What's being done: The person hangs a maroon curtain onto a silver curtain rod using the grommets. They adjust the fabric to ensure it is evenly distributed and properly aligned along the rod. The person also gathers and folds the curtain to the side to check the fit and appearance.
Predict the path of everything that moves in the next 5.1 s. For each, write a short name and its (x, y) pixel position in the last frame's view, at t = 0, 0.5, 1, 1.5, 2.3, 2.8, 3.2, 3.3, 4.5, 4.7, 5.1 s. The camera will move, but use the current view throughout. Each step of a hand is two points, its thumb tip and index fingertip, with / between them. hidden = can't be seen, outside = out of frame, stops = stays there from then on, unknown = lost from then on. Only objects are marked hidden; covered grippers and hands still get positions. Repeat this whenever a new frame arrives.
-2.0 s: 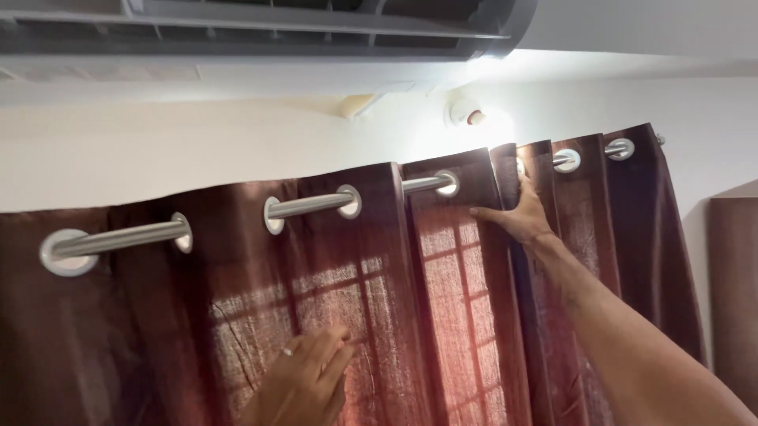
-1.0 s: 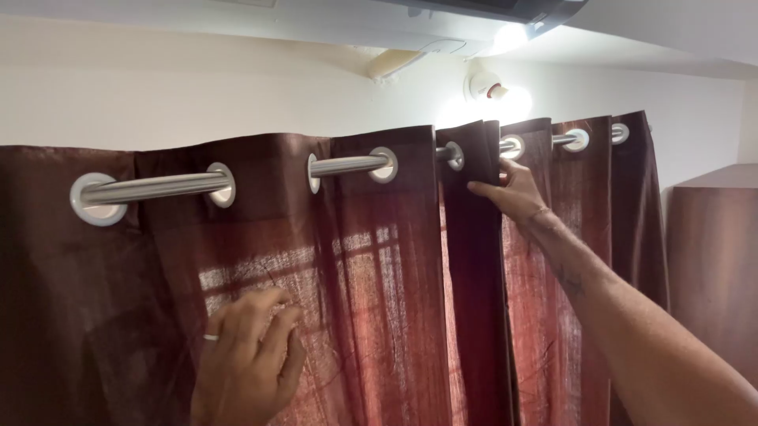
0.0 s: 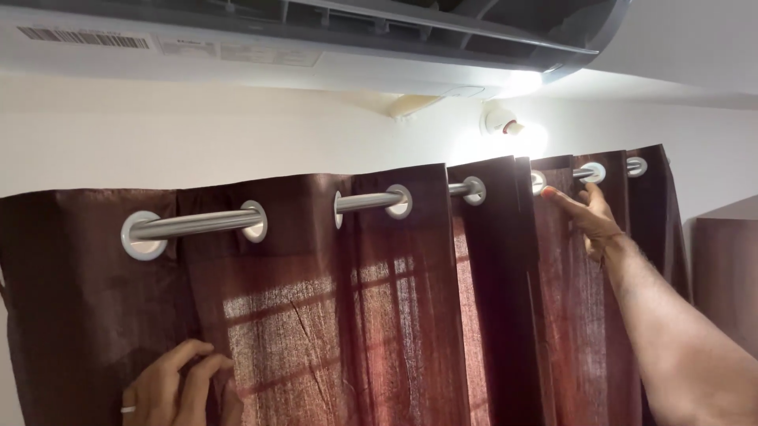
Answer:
maroon grommet curtain panel: (290, 302) (290, 302) (292, 319) (300, 329) (275, 364) (245, 379) (217, 391) (213, 396) (95, 425) (38, 408) (24, 397)
maroon grommet curtain panel: (604, 290) (556, 379) stops
left hand: (229, 388)/(220, 365) (237, 381)/(228, 365) (300, 359)/(275, 323) (229, 371)/(208, 344) (156, 393)/(134, 368) (134, 400)/(47, 355) (101, 406)/(8, 364) (97, 409)/(14, 367) outside outside (214, 400)/(200, 342)
right hand: (549, 194)/(584, 184) (569, 160)/(576, 172) (539, 181)/(532, 186) (490, 220)/(514, 194) (456, 215)/(438, 212) (401, 227)/(402, 213) (360, 254)/(345, 247) (354, 255)/(355, 245) (92, 333)/(138, 312) (26, 366)/(91, 319) (220, 344)/(218, 354)

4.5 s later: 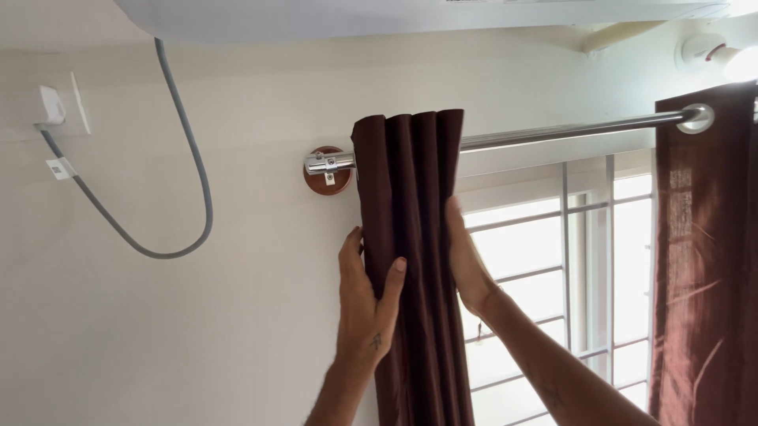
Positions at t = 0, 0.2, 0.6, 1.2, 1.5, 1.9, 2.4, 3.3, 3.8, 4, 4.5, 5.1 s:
maroon grommet curtain panel: (417, 272) (399, 253) (411, 241) stops
maroon grommet curtain panel: (708, 260) (708, 260) (708, 260) outside outside outside outside outside outside outside outside outside
left hand: (401, 257)/(361, 229) (418, 260)/(360, 224) (495, 264)/(487, 223) (621, 249)/(623, 211) (681, 224)/(687, 188) (723, 215)/(735, 178) (673, 206)/(688, 178) (667, 213)/(668, 190) (660, 201)/(668, 188) (665, 200)/(671, 188) (686, 203)/(677, 186) (684, 202)/(677, 187)
right hand: (455, 200)/(428, 205) (445, 210)/(411, 204) (484, 231)/(465, 244) (694, 205)/(680, 174) (748, 192)/(754, 162) outside outside outside outside outside outside outside

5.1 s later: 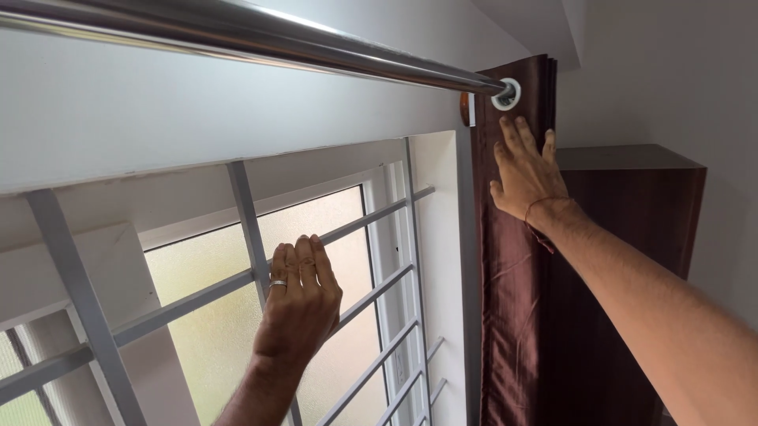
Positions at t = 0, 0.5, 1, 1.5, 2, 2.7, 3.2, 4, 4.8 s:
maroon grommet curtain panel: (513, 248) (519, 318) (519, 318) (519, 318) hidden hidden hidden hidden hidden
left hand: (324, 268)/(310, 241) (316, 361)/(300, 286) outside unknown
right hand: (497, 183)/(508, 143) (478, 292)/(470, 251) outside unknown

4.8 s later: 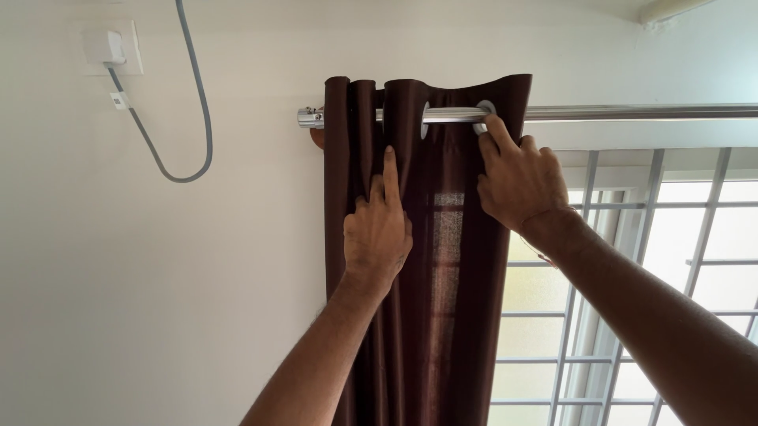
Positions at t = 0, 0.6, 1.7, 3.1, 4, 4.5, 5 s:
maroon grommet curtain panel: (420, 260) (428, 263) (452, 250) (463, 226) (454, 215) (463, 214) (468, 217)
left hand: (400, 216)/(385, 152) (423, 219)/(392, 153) (458, 215)/(414, 165) (552, 193)/(512, 138) (556, 184)/(529, 133) (598, 190)/(558, 139) (626, 191)/(597, 129)
right hand: (485, 182)/(493, 137) (489, 193)/(495, 153) (532, 205)/(538, 173) (578, 201)/(596, 164) (600, 189)/(610, 145) (621, 191)/(630, 147) (666, 190)/(671, 146)

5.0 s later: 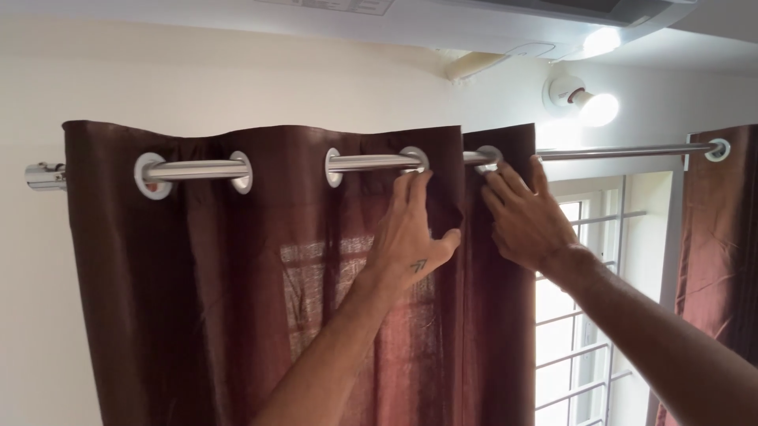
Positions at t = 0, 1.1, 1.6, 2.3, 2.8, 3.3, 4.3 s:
maroon grommet curtain panel: (308, 278) (359, 290) (351, 294) (338, 295) (329, 302) (363, 296) (367, 270)
left hand: (455, 235)/(422, 173) (353, 237)/(305, 185) (232, 242)/(202, 204) (207, 247)/(154, 198) (270, 285)/(245, 232) (346, 299)/(324, 235) (367, 270)/(338, 221)
right hand: (491, 227)/(488, 185) (404, 236)/(415, 205) (453, 236)/(468, 220) (329, 263)/(331, 220) (391, 264)/(384, 216) (480, 274)/(482, 238) (542, 214)/(549, 195)

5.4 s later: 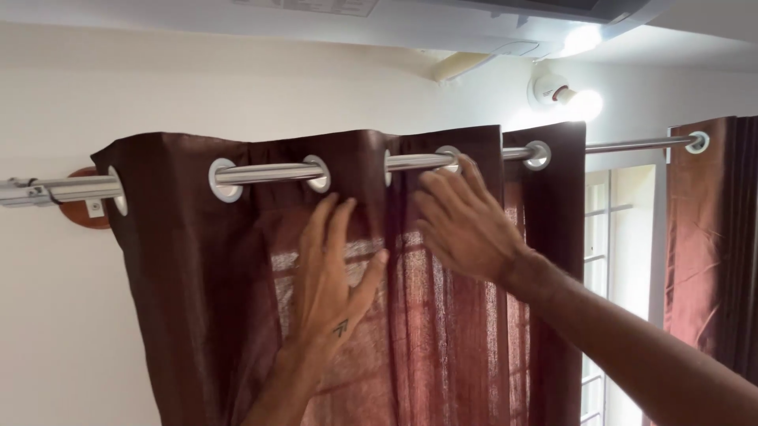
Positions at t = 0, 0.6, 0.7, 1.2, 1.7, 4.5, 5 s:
maroon grommet curtain panel: (361, 284) (354, 338) (354, 338) (354, 338) (326, 369) (335, 264) (307, 278)
left hand: (380, 253)/(341, 205) (241, 266)/(175, 227) (235, 270)/(169, 228) (182, 278)/(126, 251) (218, 395)/(198, 358) unknown
right hand: (418, 223)/(425, 197) (322, 273)/(330, 245) (295, 287)/(297, 251) (216, 309)/(240, 279) (235, 409)/(239, 385) (511, 156)/(512, 149) (396, 164)/(427, 157)

